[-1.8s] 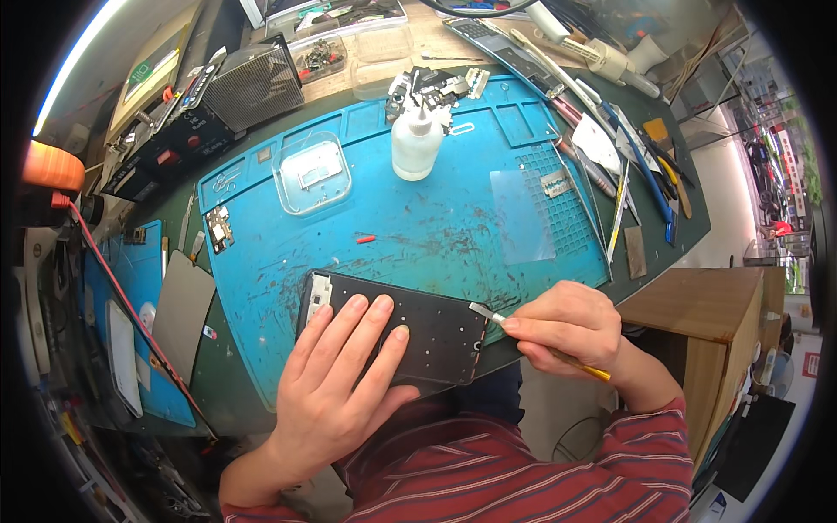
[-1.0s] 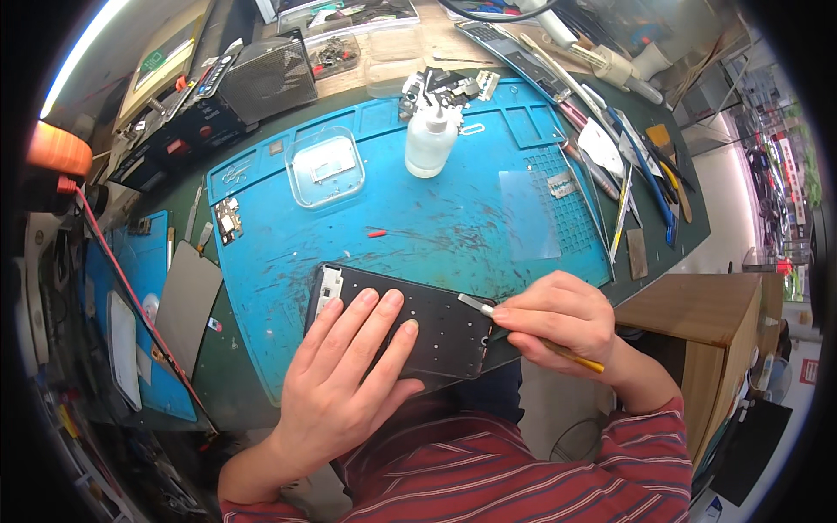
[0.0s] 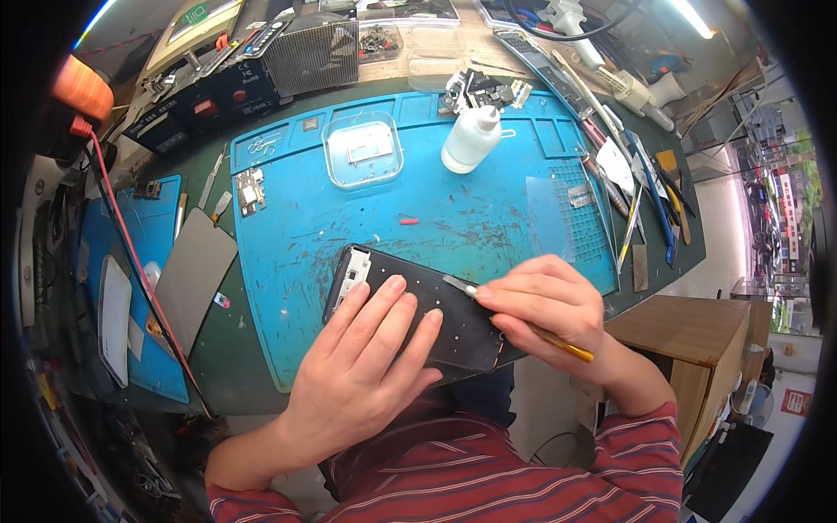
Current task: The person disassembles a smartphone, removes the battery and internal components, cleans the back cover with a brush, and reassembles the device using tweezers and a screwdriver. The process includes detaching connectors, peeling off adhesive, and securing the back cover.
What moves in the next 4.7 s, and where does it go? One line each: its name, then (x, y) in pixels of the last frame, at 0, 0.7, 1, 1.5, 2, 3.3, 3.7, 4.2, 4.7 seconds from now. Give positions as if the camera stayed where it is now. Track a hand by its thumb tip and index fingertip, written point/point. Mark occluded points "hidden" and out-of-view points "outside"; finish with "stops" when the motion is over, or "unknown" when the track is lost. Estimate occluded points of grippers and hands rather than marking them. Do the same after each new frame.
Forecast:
craft knife with yellow handle: (521, 318) (537, 324) (518, 316) (542, 326) (540, 324) (516, 311) (562, 330) (563, 334) (565, 337)
right hand: (495, 322)/(485, 296) (510, 323)/(500, 300) (499, 318)/(486, 295) (515, 325)/(505, 303) (514, 321)/(503, 300) (490, 311)/(477, 287) (537, 325)/(527, 307) (546, 329)/(538, 314) (544, 332)/(540, 316)

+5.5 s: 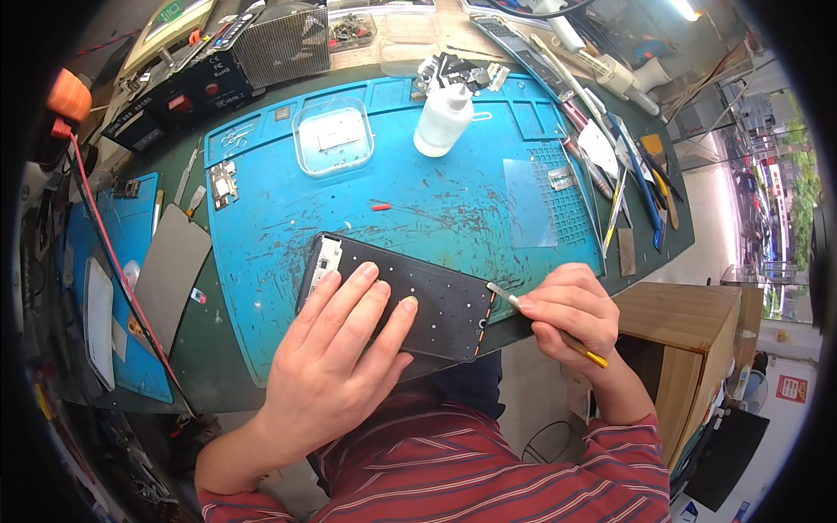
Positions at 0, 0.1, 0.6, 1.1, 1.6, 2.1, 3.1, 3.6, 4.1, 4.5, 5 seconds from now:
craft knife with yellow handle: (548, 326) (535, 322) (546, 322) (543, 319) (537, 316) (474, 291) (482, 295) (485, 298) (463, 289) (451, 282) (479, 296)
right hand: (527, 319)/(523, 305) (519, 317)/(513, 302) (521, 318)/(514, 300) (517, 311)/(507, 293) (514, 313)/(502, 293) (453, 289)/(432, 267) (461, 292)/(440, 268) (462, 292)/(444, 269) (447, 286)/(426, 267) (434, 280)/(412, 259) (461, 290)/(440, 269)

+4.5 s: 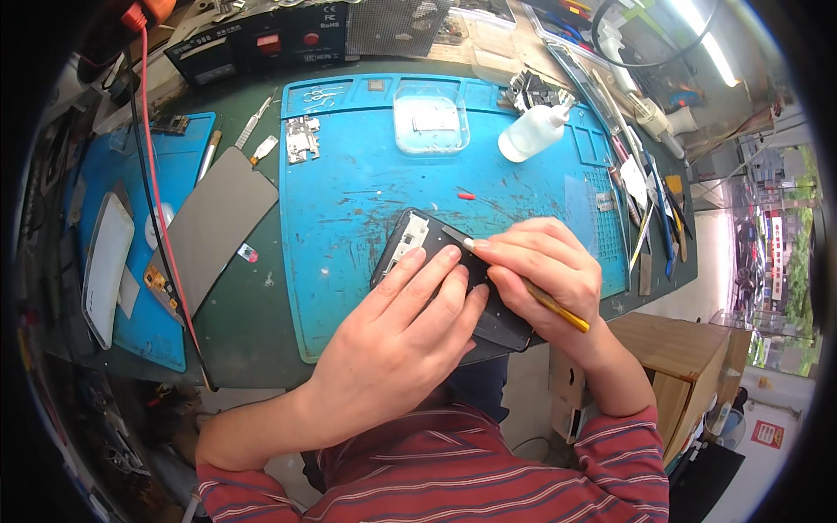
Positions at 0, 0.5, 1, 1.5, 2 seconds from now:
craft knife with yellow handle: (517, 277) (536, 293) (531, 289) (536, 294) (535, 298)
right hand: (498, 274)/(487, 250) (517, 286)/(507, 264) (509, 284)/(500, 261) (513, 287)/(509, 264) (513, 291)/(509, 271)

